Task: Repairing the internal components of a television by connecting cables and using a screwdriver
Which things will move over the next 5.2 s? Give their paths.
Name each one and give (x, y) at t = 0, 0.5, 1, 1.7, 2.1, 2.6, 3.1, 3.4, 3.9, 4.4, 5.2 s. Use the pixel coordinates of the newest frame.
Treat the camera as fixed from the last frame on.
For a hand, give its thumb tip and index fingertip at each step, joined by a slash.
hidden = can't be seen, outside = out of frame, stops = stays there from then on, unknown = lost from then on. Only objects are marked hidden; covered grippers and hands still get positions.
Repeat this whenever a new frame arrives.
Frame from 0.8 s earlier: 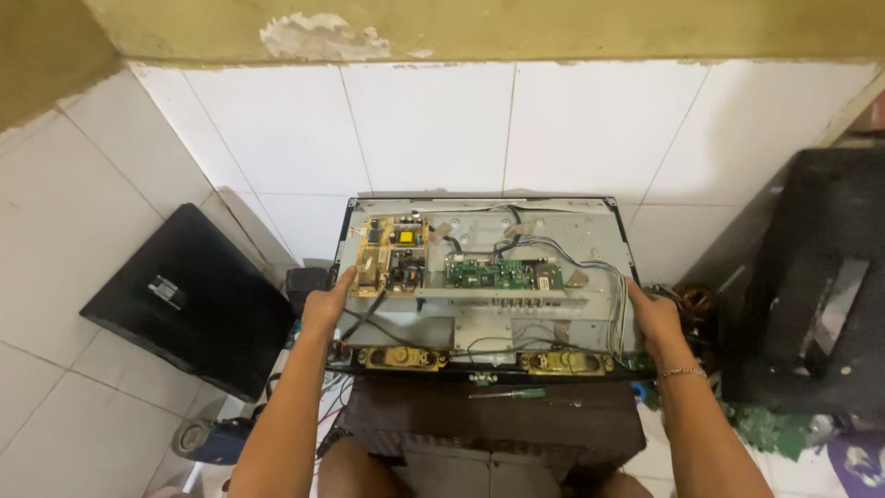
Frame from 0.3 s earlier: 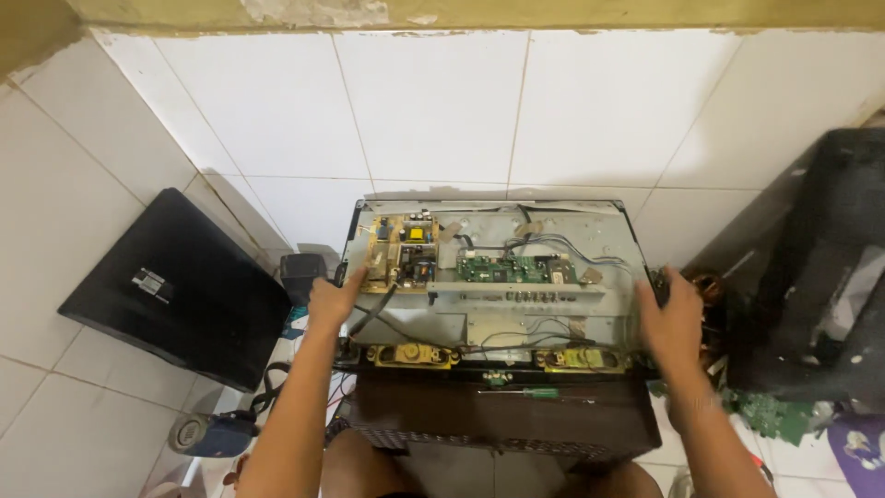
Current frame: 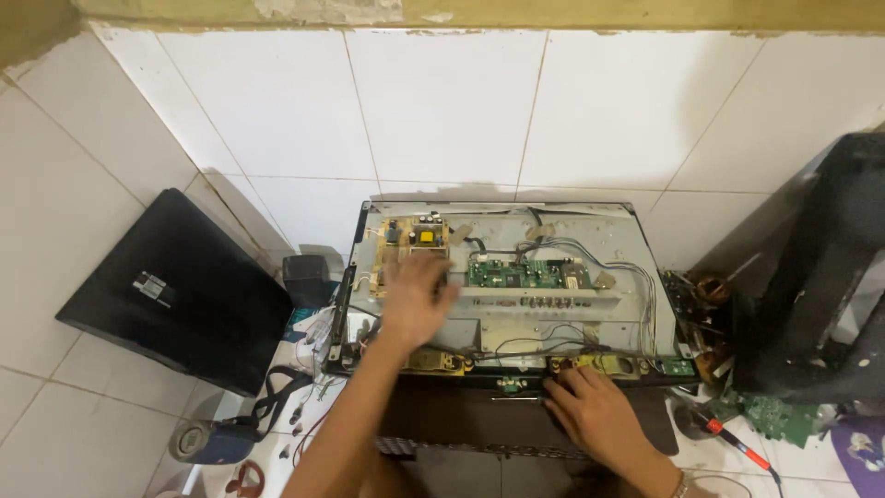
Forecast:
green-handled screwdriver: (532, 398) (516, 399) (524, 407) (490, 262) (477, 235) (468, 241) (467, 266) (472, 277) (467, 287) stops
left hand: (457, 274)/(451, 265) (480, 306)/(470, 289) (478, 306)/(470, 284) (478, 309)/(464, 289) (478, 307)/(471, 287) (478, 307)/(468, 288) (480, 311)/(470, 294) stops
right hand: (547, 398)/(547, 378) (550, 424)/(531, 397) (564, 432)/(547, 405) (516, 277)/(508, 269) (491, 266)/(486, 258) (485, 268)/(481, 266) (488, 273)/(482, 268) (487, 273)/(481, 270) (483, 274)/(475, 271) stops

